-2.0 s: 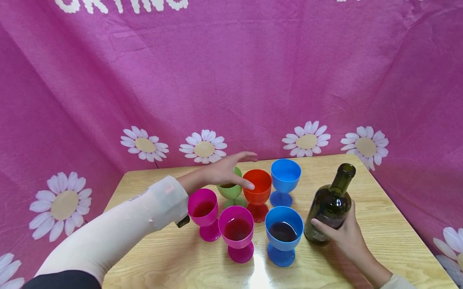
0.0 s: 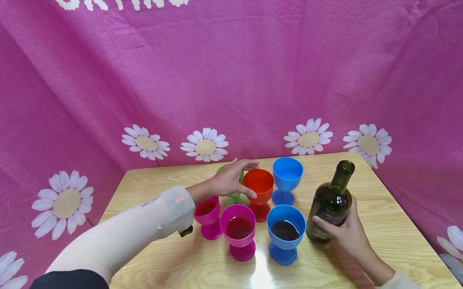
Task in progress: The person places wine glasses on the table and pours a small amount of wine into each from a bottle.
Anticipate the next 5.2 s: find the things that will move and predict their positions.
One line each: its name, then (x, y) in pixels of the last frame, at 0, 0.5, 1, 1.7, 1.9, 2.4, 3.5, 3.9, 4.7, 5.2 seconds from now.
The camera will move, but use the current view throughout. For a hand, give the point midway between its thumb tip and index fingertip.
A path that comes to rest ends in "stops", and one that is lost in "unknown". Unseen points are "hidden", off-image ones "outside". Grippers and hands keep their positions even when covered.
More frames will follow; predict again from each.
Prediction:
dark green wine bottle: (331, 205) (325, 200) (318, 198) (320, 198) (321, 198) (323, 198) (325, 194) stops
right hand: (324, 198) (320, 194) (314, 194) (313, 195) (314, 195) (315, 194) (318, 192) stops

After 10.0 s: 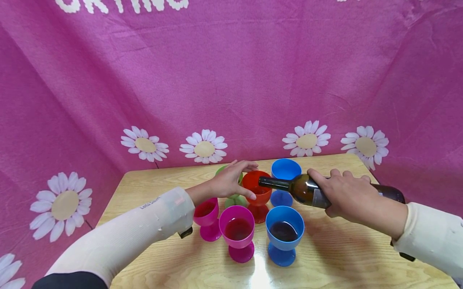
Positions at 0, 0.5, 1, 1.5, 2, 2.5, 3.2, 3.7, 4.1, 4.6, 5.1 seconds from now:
dark green wine bottle: (323, 192) (324, 192) (324, 192) (324, 194) (324, 196) (322, 198) (319, 202) (316, 203) (315, 201) (319, 195) (325, 194)
right hand: (317, 195) (317, 195) (317, 196) (317, 195) (316, 197) (315, 198) (313, 201) (310, 202) (310, 199) (315, 191) (321, 187)

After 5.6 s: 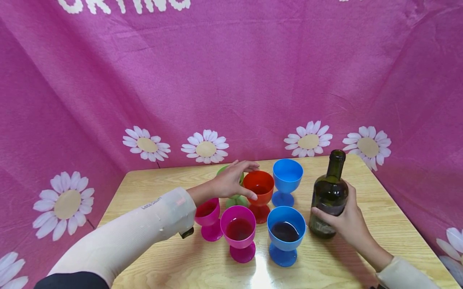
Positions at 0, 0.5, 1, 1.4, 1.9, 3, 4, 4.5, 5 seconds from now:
dark green wine bottle: (329, 197) (336, 201) (335, 202) (336, 201) (336, 201) (336, 201) (340, 189) (341, 181) (342, 185)
right hand: (326, 190) (330, 195) (330, 196) (330, 196) (330, 196) (330, 196) (335, 184) stops

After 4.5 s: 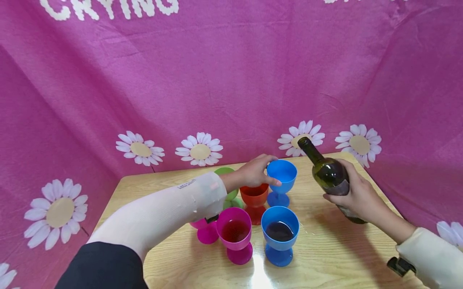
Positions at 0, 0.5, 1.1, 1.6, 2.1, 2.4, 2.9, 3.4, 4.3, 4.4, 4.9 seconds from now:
dark green wine bottle: (333, 180) (335, 183) (338, 184) (341, 182) (343, 180) (344, 179) (344, 178) stops

